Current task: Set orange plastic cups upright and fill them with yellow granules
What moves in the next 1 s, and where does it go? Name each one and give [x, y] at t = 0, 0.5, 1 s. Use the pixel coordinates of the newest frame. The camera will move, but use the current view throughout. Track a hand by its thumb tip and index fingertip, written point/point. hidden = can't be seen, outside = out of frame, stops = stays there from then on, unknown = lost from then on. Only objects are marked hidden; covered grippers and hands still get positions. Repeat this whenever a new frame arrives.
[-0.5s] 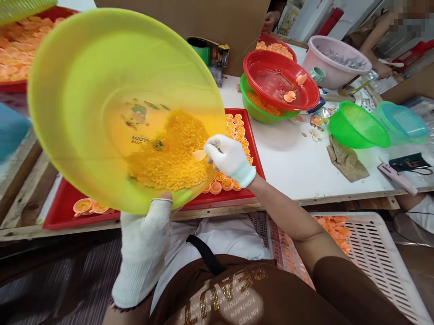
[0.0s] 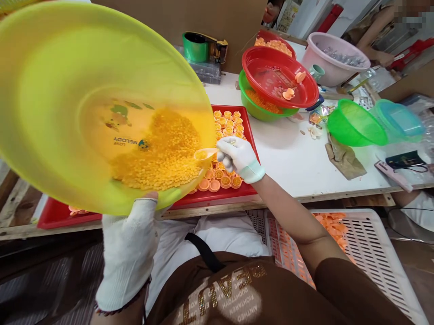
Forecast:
yellow-green plastic basin of yellow granules: [100, 108] [117, 110] [132, 111]
small white plastic spoon: [206, 153] [221, 167] [195, 158]
right hand: [216, 143]/[221, 148] [226, 163]/[226, 168] [201, 150]/[202, 154]

